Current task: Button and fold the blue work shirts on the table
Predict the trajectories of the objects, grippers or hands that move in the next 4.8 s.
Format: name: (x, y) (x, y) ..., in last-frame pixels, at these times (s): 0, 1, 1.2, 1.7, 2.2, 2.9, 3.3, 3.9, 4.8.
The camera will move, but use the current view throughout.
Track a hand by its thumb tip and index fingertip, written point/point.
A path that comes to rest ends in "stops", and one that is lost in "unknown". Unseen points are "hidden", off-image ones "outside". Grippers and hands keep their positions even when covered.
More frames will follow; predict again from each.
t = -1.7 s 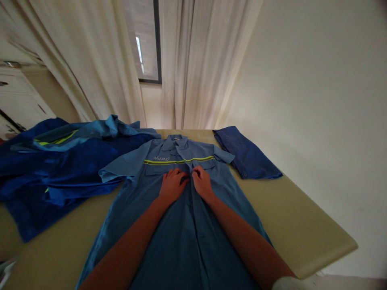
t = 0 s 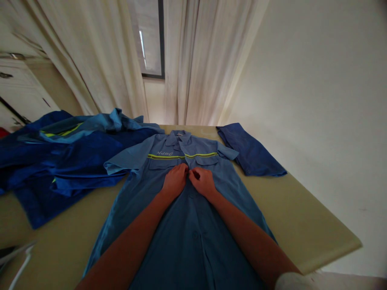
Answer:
blue work shirt with yellow stripe: (189, 195) (188, 195) (188, 196) (188, 194) (188, 188) stops
left hand: (185, 172)/(187, 173) (185, 170)/(186, 163) (186, 174)/(191, 169) (188, 171)/(190, 168) (186, 162)/(188, 161) (190, 188)/(192, 188) (190, 188)/(193, 189) (193, 187)/(195, 185) (194, 188)/(195, 189)
right hand: (191, 172)/(191, 177) (189, 172)/(190, 173) (190, 171)/(191, 172) (192, 167)/(191, 170) (190, 187)/(195, 183) (200, 187)/(199, 188) (200, 189)/(197, 189) (198, 190)/(197, 189) (197, 185)/(197, 187)

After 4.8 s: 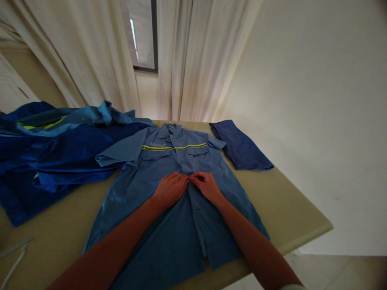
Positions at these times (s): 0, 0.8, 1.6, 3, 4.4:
left hand: (187, 182)/(187, 183) (189, 211)/(192, 211) (194, 212)/(198, 215) (194, 213)/(196, 215) (196, 205)/(188, 201)
right hand: (189, 178)/(189, 181) (204, 205)/(206, 210) (201, 213)/(200, 212) (203, 212)/(200, 218) (199, 212)/(195, 214)

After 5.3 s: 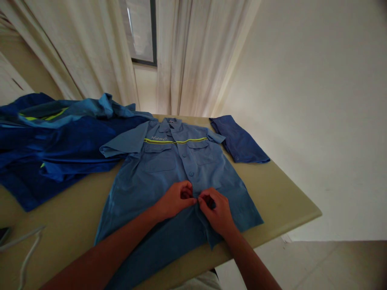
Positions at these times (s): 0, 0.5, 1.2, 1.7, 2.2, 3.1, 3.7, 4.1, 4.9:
blue work shirt with yellow stripe: (183, 172) (184, 172) (184, 172) (184, 173) (184, 174) (184, 176) (183, 182) (185, 196) (183, 188)
left hand: (198, 202)/(192, 196) (197, 201)/(191, 203) (192, 202)/(191, 202) (196, 195)/(191, 201) (205, 243)/(203, 230) (191, 257)/(199, 235) unknown
right hand: (201, 198)/(200, 200) (202, 199)/(201, 201) (201, 202)/(199, 203) (205, 192)/(203, 197) (223, 221)/(219, 223) (243, 211)/(241, 204) (271, 219)/(263, 200) (241, 193)/(239, 190) (184, 157)/(186, 148)

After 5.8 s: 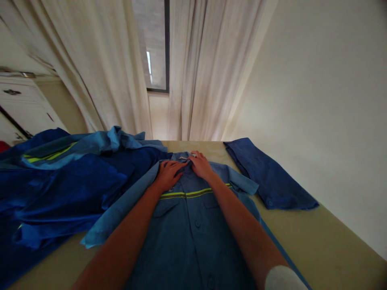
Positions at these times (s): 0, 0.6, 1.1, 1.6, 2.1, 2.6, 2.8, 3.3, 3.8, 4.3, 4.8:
left hand: (181, 173)/(187, 163) (184, 171)/(190, 166) (186, 172)/(192, 170) (192, 177)/(200, 173) (177, 163)/(180, 159) (174, 161)/(173, 154) (173, 158)/(176, 156) (171, 164)/(173, 154) (176, 166)/(176, 154) (179, 167)/(178, 158) (173, 166)/(176, 163)
right hand: (195, 164)/(187, 159) (194, 160)/(191, 156) (193, 158)/(194, 155) (192, 155)/(193, 153) (198, 159)/(195, 155) (199, 156)/(192, 156) (196, 160)/(190, 156) (194, 166)/(194, 162) (197, 165)/(196, 164) (198, 166)/(197, 164) (201, 164)/(196, 161)

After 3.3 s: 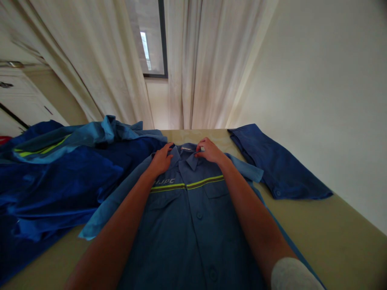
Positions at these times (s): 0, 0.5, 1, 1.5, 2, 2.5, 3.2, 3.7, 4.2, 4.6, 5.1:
blue work shirt with yellow stripe: (192, 222) (192, 221) (192, 222) (191, 221) (195, 244) (195, 248) (188, 246) (189, 252) (187, 248) (188, 256) (186, 250)
left hand: (172, 155)/(173, 144) (177, 156)/(176, 144) (179, 158)/(178, 148) (173, 156)/(176, 153) (167, 192)/(179, 186) (129, 196)/(121, 185) (96, 198)/(102, 197) (143, 228)/(146, 195) (97, 229)/(105, 215) (114, 225)/(122, 214) (105, 218)/(114, 208)
right hand: (195, 156)/(195, 152) (199, 155)/(198, 154) (200, 156)/(199, 153) (203, 154)/(197, 151) (213, 186)/(204, 183) (164, 193)/(167, 172) (152, 185)/(146, 169) (159, 170)/(150, 169) (157, 171)/(155, 165) (157, 171)/(157, 167) (148, 162)/(148, 169)

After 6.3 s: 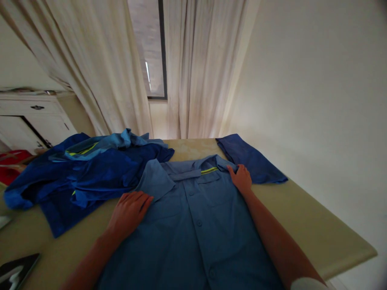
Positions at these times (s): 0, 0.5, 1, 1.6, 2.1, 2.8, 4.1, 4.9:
left hand: (152, 199)/(151, 201) (203, 179)/(205, 174) (207, 178)/(205, 169) (212, 173)/(208, 174) (205, 166)/(202, 164) (202, 161)/(200, 158) (203, 186)/(199, 170) (137, 214)/(148, 196)
right hand: (229, 165)/(236, 164) (242, 156)/(245, 151) (219, 165)/(217, 155) (223, 180)/(219, 172) (206, 191)/(204, 172) (232, 180)/(226, 179) (209, 176)/(212, 165) (208, 177)/(211, 166)

